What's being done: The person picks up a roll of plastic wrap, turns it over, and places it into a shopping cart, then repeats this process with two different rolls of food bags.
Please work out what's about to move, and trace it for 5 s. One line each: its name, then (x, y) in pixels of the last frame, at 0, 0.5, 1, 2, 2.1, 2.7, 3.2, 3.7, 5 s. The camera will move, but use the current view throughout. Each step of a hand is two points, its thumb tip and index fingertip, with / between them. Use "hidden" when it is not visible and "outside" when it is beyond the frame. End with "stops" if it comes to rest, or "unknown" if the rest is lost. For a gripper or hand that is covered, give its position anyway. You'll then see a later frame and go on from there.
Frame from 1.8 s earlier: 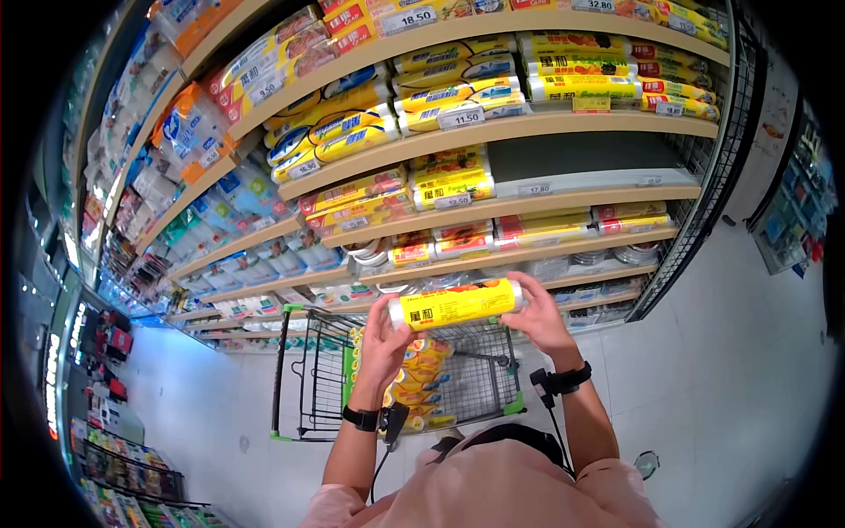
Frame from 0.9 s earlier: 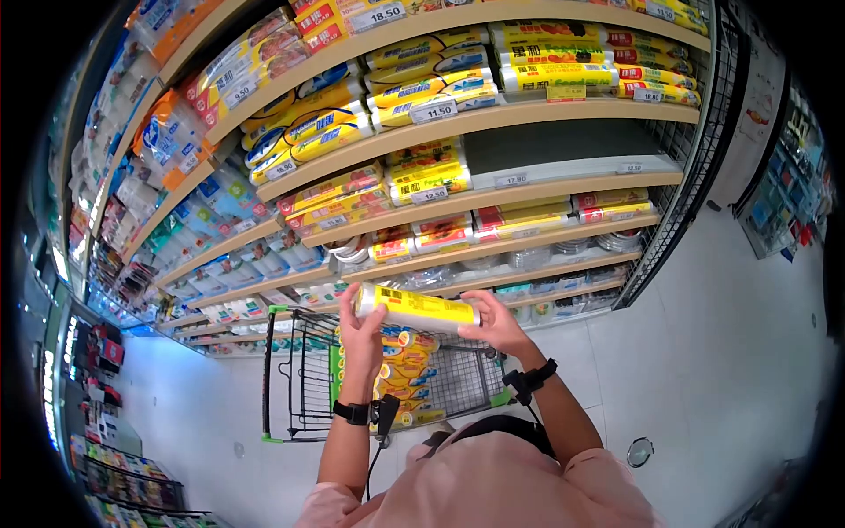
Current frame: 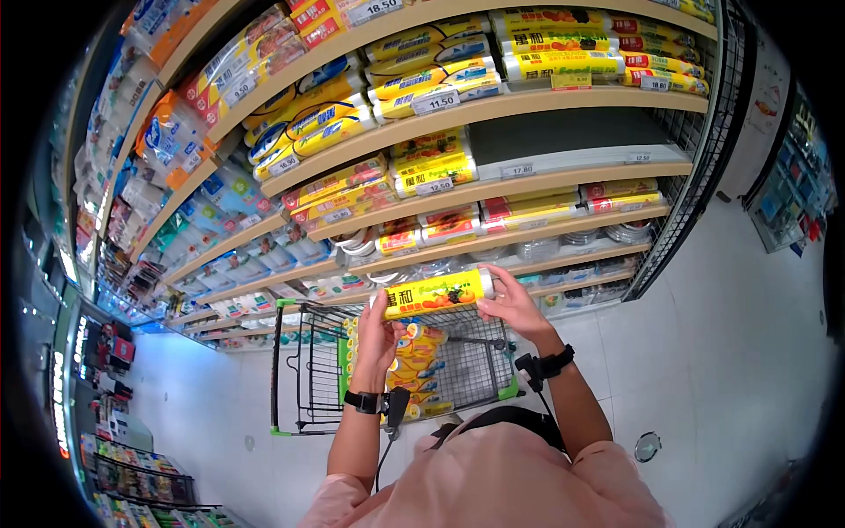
yellow-label roll of food bags: (437, 293) (453, 289) (459, 279) (439, 162) (445, 155) (437, 163) (435, 163) (441, 161) (432, 164)
left hand: (380, 293)/(392, 299) (395, 294)/(418, 301) (412, 285)/(435, 292) (442, 167)/(432, 151) (439, 161)/(429, 153) (437, 149)/(435, 132) (432, 147)/(436, 136) (429, 149)/(421, 153) (390, 372)/(383, 369)
right hand: (482, 299)/(480, 269) (489, 290)/(498, 261) (492, 278)/(503, 247) (455, 146)/(471, 137) (460, 157)/(472, 138) (457, 179)/(456, 154) (457, 179)/(461, 152) (460, 188)/(463, 164) (479, 350)/(478, 347)

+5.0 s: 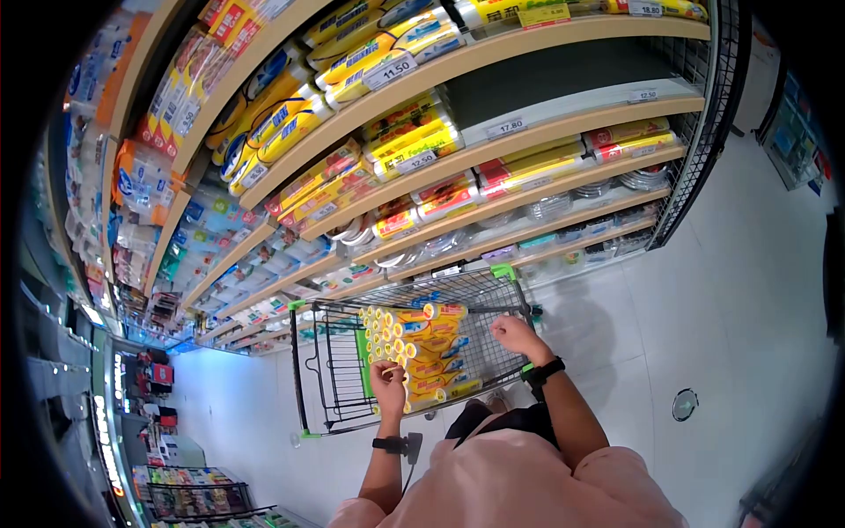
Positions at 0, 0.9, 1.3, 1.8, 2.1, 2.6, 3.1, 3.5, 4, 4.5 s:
yellow-label roll of food bags: (459, 389) (459, 389) (451, 395) (459, 390) (475, 376) (462, 336) (450, 326) (446, 299) (444, 301) (436, 293)
left hand: (400, 368)/(392, 365) (346, 379)/(351, 380) (342, 388)/(348, 391) (336, 389)/(342, 392) (350, 381)/(354, 383) (402, 358)/(398, 347) (397, 337)/(398, 322) (412, 332)/(383, 305) (451, 329)/(414, 295) (433, 315)/(394, 289)
right hand: (492, 332)/(492, 327) (453, 353)/(456, 355) (442, 388)/(448, 384) (448, 394)/(452, 382) (456, 365)/(472, 354) (480, 327)/(480, 328) (488, 332)/(471, 312) (486, 284)/(479, 279) (460, 285)/(443, 298) (468, 284)/(454, 287)

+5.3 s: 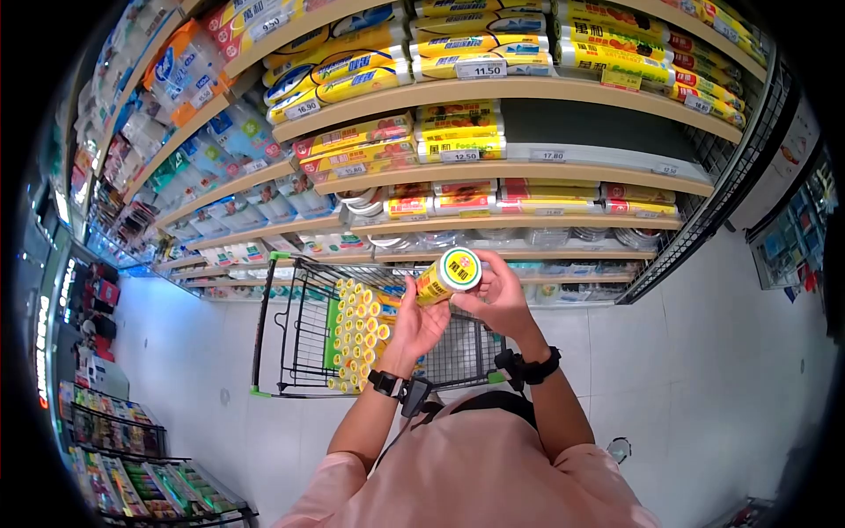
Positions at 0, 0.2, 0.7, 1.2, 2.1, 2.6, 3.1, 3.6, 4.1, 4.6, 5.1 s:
yellow-label roll of food bags: (446, 276) (454, 272) (471, 274) (458, 281) (465, 153) (453, 115) stops
left hand: (403, 277)/(437, 279) (395, 275)/(421, 276) (419, 292)/(404, 252) (420, 312)/(405, 276) (376, 316)/(363, 293) (355, 310)/(349, 291) (359, 306)/(354, 289) (361, 307)/(356, 291) (366, 316)/(360, 310) (381, 336)/(374, 327) (346, 369)/(341, 358)
right hand: (456, 298)/(465, 252) (488, 275)/(490, 252) (519, 269)/(520, 250) (508, 301)/(515, 254) (476, 153)/(476, 153) (460, 114)/(464, 116) (454, 124)/(461, 124) (446, 134)/(443, 123) (493, 274)/(488, 274) (510, 337)/(511, 329) (486, 338)/(486, 335)

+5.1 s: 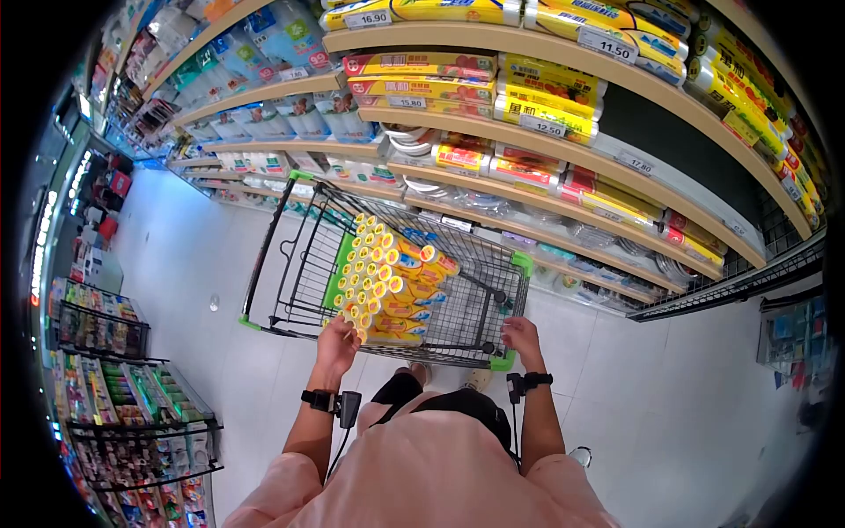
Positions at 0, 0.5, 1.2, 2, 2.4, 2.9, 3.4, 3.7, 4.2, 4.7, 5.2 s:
thick red-and-yellow-label roll: (440, 260) (440, 260) (435, 261) (446, 278) (460, 243) (483, 221) (544, 233) (571, 238) (545, 277) (548, 286) (506, 281)
left hand: (349, 328)/(345, 312) (327, 302)/(325, 298) (306, 295)/(306, 293) (324, 285)/(324, 285) (381, 246)/(396, 239) (419, 205)/(440, 209) (461, 240)/(501, 254) (514, 320)/(493, 241) (552, 318)/(542, 269) (541, 327)/(562, 264) (502, 313)/(513, 258)
right hand: (504, 327)/(505, 322) (482, 325)/(481, 321) (425, 277)/(431, 252) (441, 274)/(461, 266) (497, 260)/(473, 263) (517, 289)/(555, 224) (551, 301)/(570, 253) (555, 303)/(611, 245) (520, 334)/(590, 290) (527, 326)/(589, 277) (492, 325)/(541, 273)

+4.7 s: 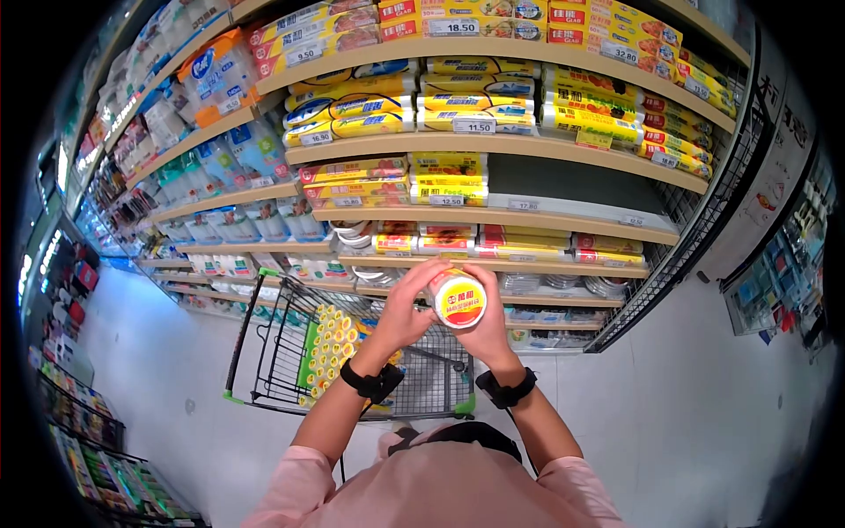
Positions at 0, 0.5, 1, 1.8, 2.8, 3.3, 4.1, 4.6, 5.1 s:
thick red-and-yellow-label roll: (458, 297) (427, 300) (430, 291) (398, 292) (364, 278) (367, 295) (397, 239) (387, 233) (396, 236)
left hand: (450, 311)/(447, 263) (423, 310)/(419, 269) (433, 307)/(427, 266) (410, 320)/(398, 286) (342, 283)/(348, 274) (351, 302)/(352, 298) (289, 341)/(290, 336) stops
right hand: (440, 312)/(466, 266) (417, 318)/(436, 271) (442, 318)/(457, 268) (457, 294)/(427, 283) (399, 289)/(405, 270) (384, 296)/(383, 296) (404, 229)/(402, 232) (390, 220)/(393, 228) (395, 224)/(401, 227)

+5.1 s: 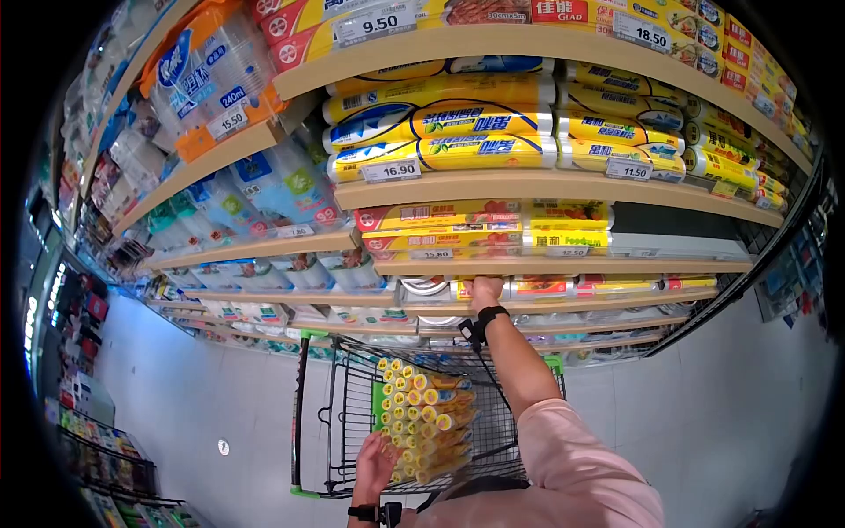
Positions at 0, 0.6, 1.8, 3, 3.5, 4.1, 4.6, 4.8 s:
left hand: (377, 439)/(378, 433) (401, 429)/(404, 427) (481, 454)/(487, 458) (441, 435)/(438, 447) (440, 435)/(443, 440) (432, 427)/(435, 432) (426, 431)/(429, 434) (424, 433)/(428, 436)
right hand: (478, 266)/(482, 268) (522, 383)/(521, 378) (608, 408)/(604, 407) (568, 428)/(567, 423) (539, 398)/(538, 395) (514, 317)/(515, 293) (496, 283)/(513, 268) (494, 279)/(509, 262)

